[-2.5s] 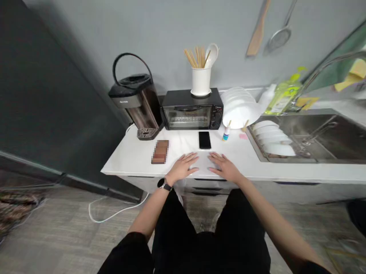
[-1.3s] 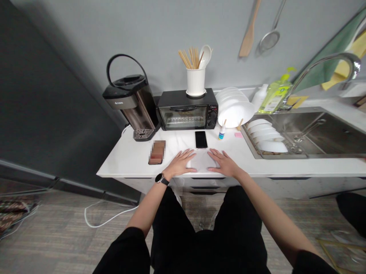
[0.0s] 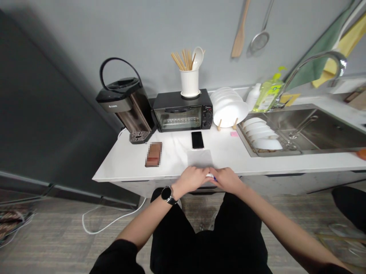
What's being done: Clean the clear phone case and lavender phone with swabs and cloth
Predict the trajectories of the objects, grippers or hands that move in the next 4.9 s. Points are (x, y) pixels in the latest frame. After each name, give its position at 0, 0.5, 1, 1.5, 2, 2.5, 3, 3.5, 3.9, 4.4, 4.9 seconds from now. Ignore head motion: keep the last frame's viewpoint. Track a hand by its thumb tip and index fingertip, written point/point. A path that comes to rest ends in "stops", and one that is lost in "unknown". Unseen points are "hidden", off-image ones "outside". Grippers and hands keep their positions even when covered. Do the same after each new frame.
small white bottle with blue label: (212, 177) (232, 183) (219, 157) (206, 154) (207, 155) (212, 211) (214, 241) (216, 240) (225, 234) (231, 149) (227, 130)
left hand: (214, 178)/(208, 175) (181, 159)/(180, 163) (177, 144)/(178, 147) (176, 145)/(177, 146) (178, 144)/(176, 144) (212, 213)/(210, 202) (216, 253)/(213, 228) (221, 239)/(215, 217) (221, 221)/(225, 210) (205, 199)/(206, 194) (190, 189)/(196, 189)
right hand: (206, 178)/(210, 175) (230, 175)/(227, 180) (214, 159)/(213, 148) (208, 157)/(199, 152) (209, 157)/(203, 152) (215, 215)/(204, 204) (219, 247)/(204, 232) (214, 247)/(204, 229) (216, 235)/(211, 218) (228, 150)/(228, 145) (227, 136)/(234, 130)

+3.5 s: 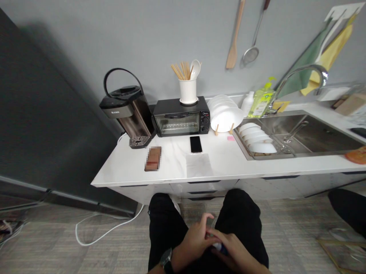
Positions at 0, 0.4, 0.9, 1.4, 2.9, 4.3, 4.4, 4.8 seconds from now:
small white bottle with blue label: (216, 244) (223, 238) (227, 154) (224, 136) stops
smartphone with black screen: (196, 144) (196, 144) (196, 144) (196, 144) (194, 144) (199, 163) (199, 163) (195, 155)
clear phone case: (196, 145) (196, 145) (196, 145) (196, 145) (195, 145) (199, 163) (200, 164) (196, 157)
left hand: (221, 243)/(214, 221) (220, 223)/(224, 214) (204, 202)/(205, 198) (189, 193)/(195, 193) (190, 152)/(194, 142) (197, 171)/(201, 155) (198, 172)/(202, 154) (196, 164)/(196, 146)
right hand: (214, 253)/(204, 233) (216, 240)/(211, 222) (225, 153)/(225, 149) (224, 141)/(230, 135) (212, 146)/(209, 146) (208, 151)/(203, 159) (207, 150)/(203, 159) (206, 158)/(200, 155)

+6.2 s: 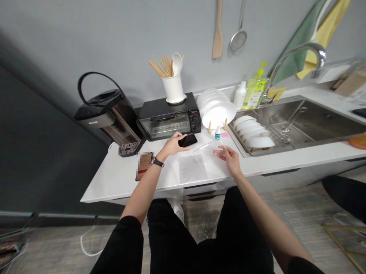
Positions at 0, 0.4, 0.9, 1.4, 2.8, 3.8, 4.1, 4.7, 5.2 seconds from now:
clear phone case: (208, 149) (208, 149) (207, 150) (193, 154) (188, 159) stops
left hand: (189, 149)/(188, 136) (194, 150)/(194, 138) (193, 151)/(195, 140) (191, 158)/(196, 150) (184, 157)/(190, 152) (182, 155)/(190, 151) (181, 156)/(187, 150) (182, 155)/(189, 150) (184, 156)/(191, 151)
right hand: (223, 147)/(218, 148) (224, 147)/(219, 148) (222, 147)/(218, 149) (201, 145)/(198, 141) (185, 154)/(180, 154) (186, 151)/(181, 151) (186, 168)/(183, 170) (194, 154)/(191, 156) (186, 156)/(183, 157)

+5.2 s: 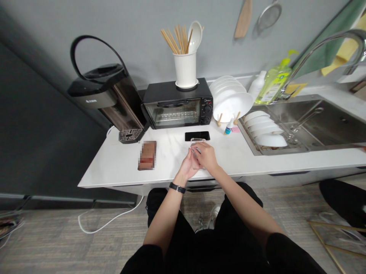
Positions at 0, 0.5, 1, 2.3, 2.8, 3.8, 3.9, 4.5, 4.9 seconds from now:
right hand: (194, 148)/(191, 149) (202, 163)/(198, 164) (198, 142)/(194, 142) (202, 147)/(199, 147) (194, 145)/(190, 145) (203, 146)/(199, 145) (200, 143)/(196, 143) (194, 159)/(190, 159) (203, 163)/(199, 163)

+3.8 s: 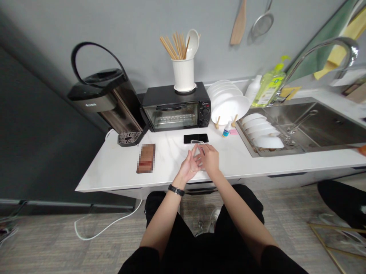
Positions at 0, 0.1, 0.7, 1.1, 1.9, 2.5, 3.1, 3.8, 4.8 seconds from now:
right hand: (201, 149)/(198, 148) (198, 145)/(195, 145) (193, 161)/(189, 162) (202, 165)/(198, 166) (194, 148)/(189, 147) (199, 166)/(195, 169) (199, 147)/(195, 147) (195, 170)/(192, 172) (195, 148)/(191, 148)

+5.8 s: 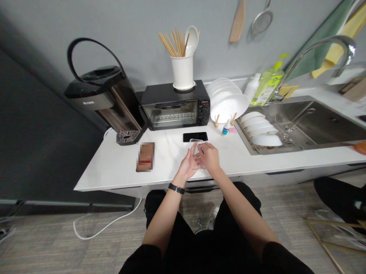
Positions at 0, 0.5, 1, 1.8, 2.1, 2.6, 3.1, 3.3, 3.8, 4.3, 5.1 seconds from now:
right hand: (202, 148)/(198, 150) (193, 146)/(189, 148) (198, 165)/(195, 167) (196, 144)/(193, 145) (192, 156)/(189, 157) (201, 160)/(196, 161) (194, 143)/(190, 144) (192, 149)/(188, 149) (199, 165)/(196, 168) (199, 146)/(195, 147) (197, 166)/(194, 168)

